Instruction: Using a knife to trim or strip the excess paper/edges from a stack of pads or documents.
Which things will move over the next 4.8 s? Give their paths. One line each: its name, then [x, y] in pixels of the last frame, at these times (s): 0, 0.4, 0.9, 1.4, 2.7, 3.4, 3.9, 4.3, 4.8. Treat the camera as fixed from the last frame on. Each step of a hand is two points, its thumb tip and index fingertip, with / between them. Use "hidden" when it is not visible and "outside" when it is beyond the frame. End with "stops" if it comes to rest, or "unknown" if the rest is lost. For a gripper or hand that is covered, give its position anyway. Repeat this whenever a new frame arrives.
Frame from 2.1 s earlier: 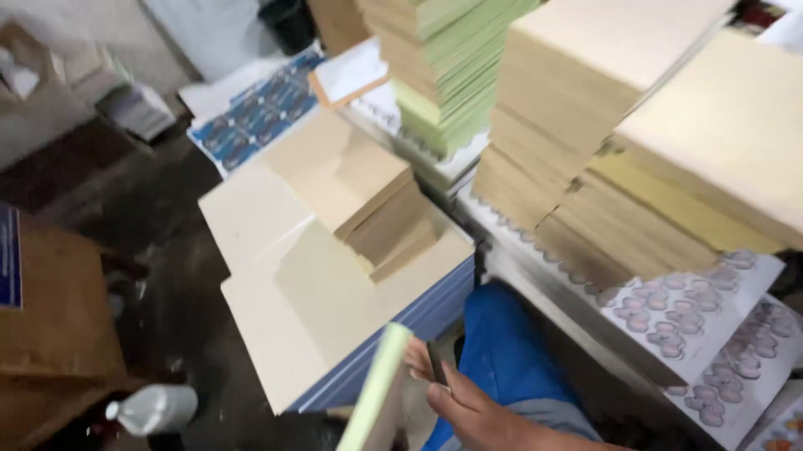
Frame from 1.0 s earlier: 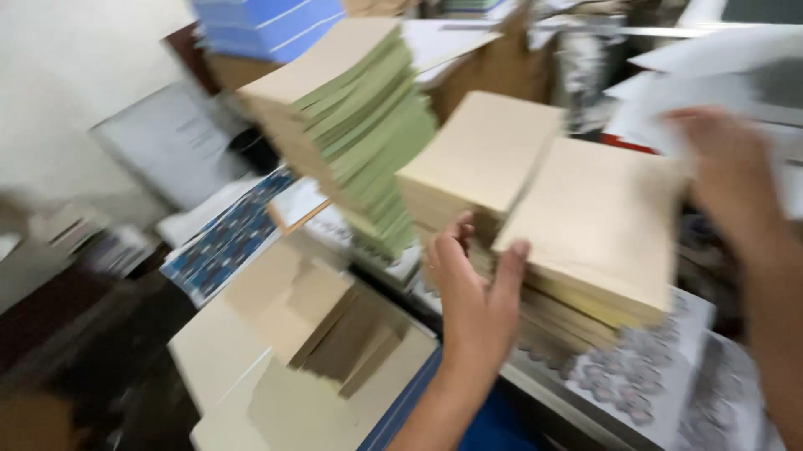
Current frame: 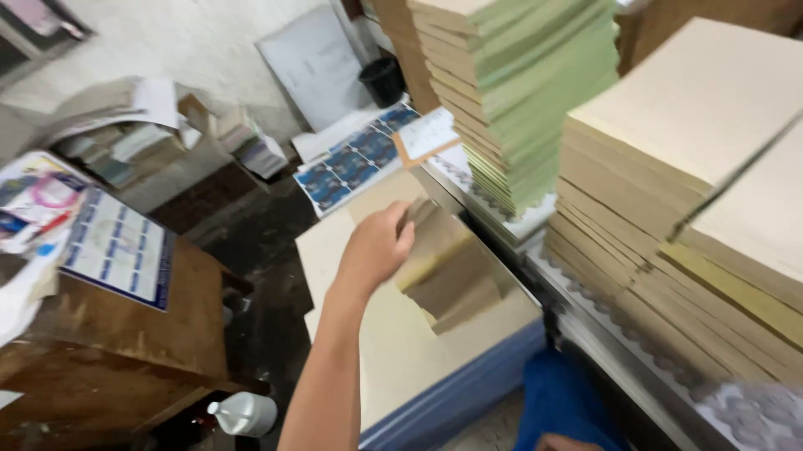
flat metal knife blade: hidden hidden outside [439, 449] outside outside outside outside outside
green paper pad with tan cover: [408, 225] [405, 310] [402, 430] outside outside outside [405, 449] stops
left hand: [412, 231]/[410, 211] [334, 345]/[332, 333] outside outside outside outside outside outside outside
right hand: [541, 444]/[536, 450] [545, 412]/[547, 412] [410, 445]/[345, 415] outside outside outside outside outside outside

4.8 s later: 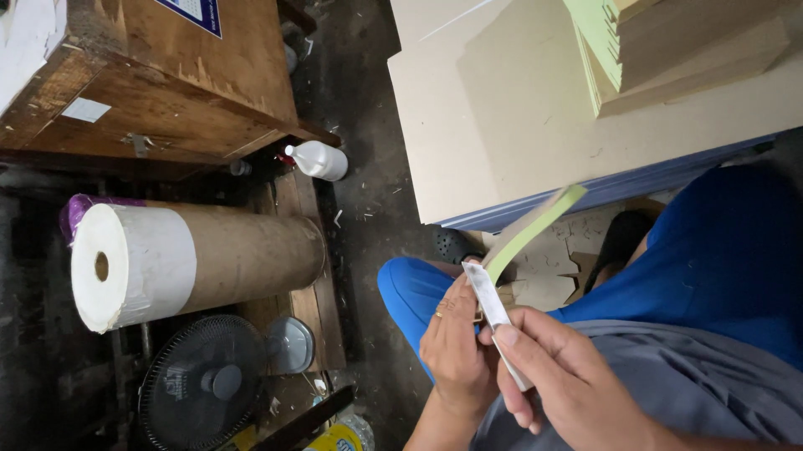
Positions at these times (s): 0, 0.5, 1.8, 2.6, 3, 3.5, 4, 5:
flat metal knife blade: [497, 317] [498, 314] [514, 332] [494, 311] [609, 224] [532, 264] [499, 213] [532, 335]
green paper pad with tan cover: [517, 243] [525, 249] [551, 260] [504, 255] [511, 287] [505, 320] [526, 312] [464, 295]
left hand: [495, 305]/[467, 272] [500, 304]/[476, 276] [495, 311]/[496, 283] [495, 315]/[487, 291] [489, 305]/[479, 288] [486, 305]/[463, 278] [487, 312]/[457, 269] [444, 304]/[439, 284]
right hand: [509, 335]/[487, 342] [510, 330]/[492, 339] [539, 340]/[536, 369] [494, 315]/[505, 297] [582, 227]/[604, 234] [510, 288]/[489, 271] [487, 232]/[476, 248] [534, 302]/[480, 263]

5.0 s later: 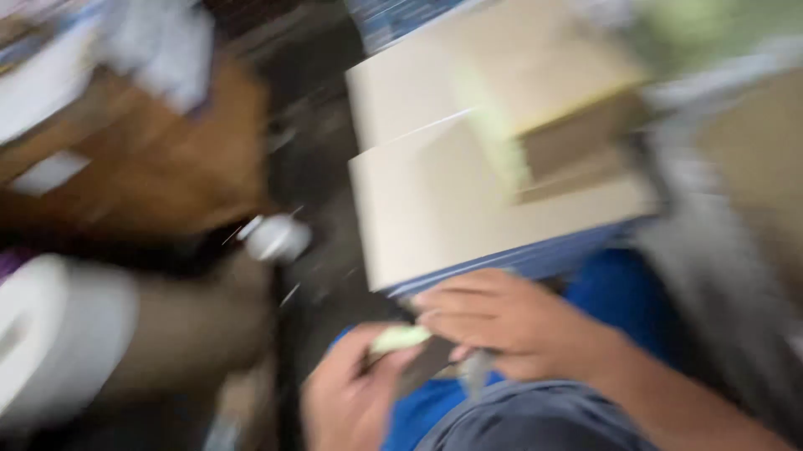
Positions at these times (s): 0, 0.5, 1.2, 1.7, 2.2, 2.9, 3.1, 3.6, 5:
flat metal knife blade: [474, 373] [639, 317] hidden hidden hidden [651, 308] [685, 253] [639, 317] [599, 330]
green paper pad with tan cover: [420, 345] [582, 300] hidden outside outside outside hidden hidden hidden
green paper pad with tan cover and yellow spine: [546, 63] [546, 63] [546, 63] [546, 63] [560, 32] [567, 68] [532, 211] [527, 318] [516, 318]
right hand: [477, 347]/[433, 311] [598, 326]/[601, 272] unknown

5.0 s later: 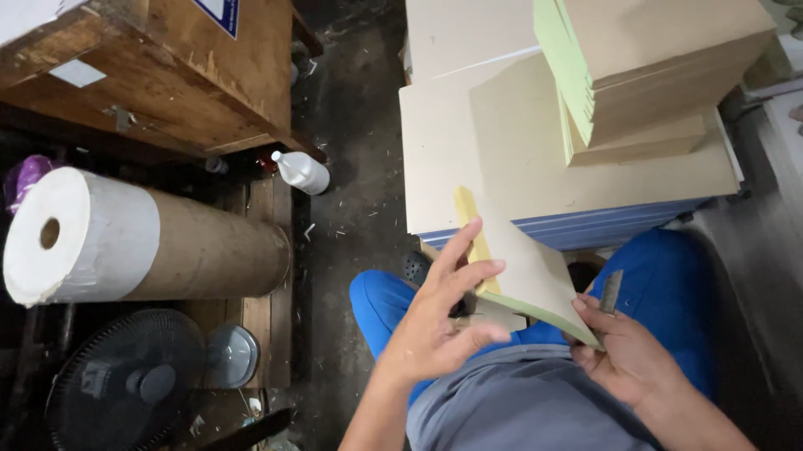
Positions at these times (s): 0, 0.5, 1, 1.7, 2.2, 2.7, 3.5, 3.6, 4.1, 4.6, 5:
flat metal knife blade: [609, 298] [559, 313] [496, 332] [500, 338] [482, 314] [482, 318] [490, 341] [490, 335] [492, 326] stops
green paper pad with tan cover and yellow spine: [527, 273] [517, 300] [500, 265] [521, 271] [530, 277] [524, 277] [518, 257] [526, 263] [519, 254] [522, 264] [518, 264]
left hand: [489, 306]/[492, 266] [455, 300]/[458, 280] [458, 307]/[452, 285] [470, 306]/[466, 284] [470, 314]/[466, 296] [465, 319]/[468, 302] [475, 306]/[464, 280] [476, 305]/[466, 281] [479, 308]/[471, 281] stops
right hand: [581, 301]/[571, 303] [627, 276]/[650, 277] [510, 364]/[498, 353] [513, 347]/[490, 355] [496, 325]/[473, 340] [496, 331]/[473, 339] [502, 355]/[480, 360] [502, 352]/[480, 356] [502, 340]/[477, 344] stops

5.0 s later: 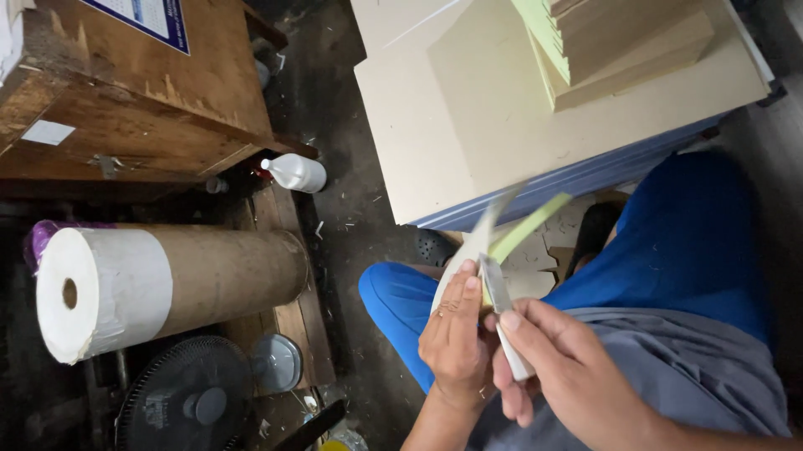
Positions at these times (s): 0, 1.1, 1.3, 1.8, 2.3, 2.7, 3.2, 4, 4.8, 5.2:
flat metal knife blade: [502, 307] [511, 287] [510, 285] [511, 290] [516, 332] [518, 289] [514, 302] [712, 323] outside outside
green paper pad with tan cover and yellow spine: [502, 244] [560, 255] [567, 255] [560, 255] [557, 255] [569, 258] [522, 338] [655, 296] outside hidden
left hand: [484, 295]/[468, 272] [496, 300]/[487, 281] [498, 301]/[489, 282] [499, 300]/[493, 278] [493, 302]/[493, 273] [497, 305]/[494, 281] [516, 343]/[514, 324] [561, 321]/[572, 293] outside outside
right hand: [513, 317]/[488, 331] [533, 297]/[522, 320] [527, 292]/[516, 321] [536, 304]/[529, 329] [542, 330]/[536, 350] [519, 317]/[516, 282] [515, 335]/[521, 320] [703, 323]/[645, 323] outside unknown

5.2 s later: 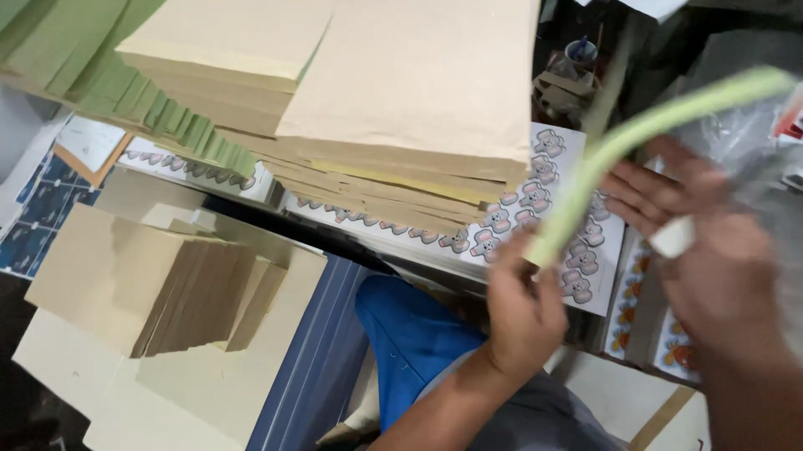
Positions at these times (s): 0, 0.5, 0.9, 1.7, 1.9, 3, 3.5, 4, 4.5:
flat metal knife blade: [675, 236] [599, 226] [540, 274] [451, 349] [450, 338] outside outside outside outside
green paper pad with tan cover and yellow spine: [615, 150] [534, 214] [533, 254] [533, 254] [533, 254] hidden hidden hidden hidden
green paper pad with tan cover: [103, 278] [103, 278] [103, 278] [130, 267] [133, 265] outside outside outside outside
left hand: [570, 272]/[567, 252] [482, 241]/[473, 240] [420, 325]/[394, 300] [203, 283]/[172, 248] [183, 269]/[168, 239] outside outside outside outside
right hand: [692, 177]/[644, 162] [571, 226]/[570, 204] [604, 243]/[600, 252] [450, 370]/[453, 355] [451, 357]/[454, 345] outside outside outside outside

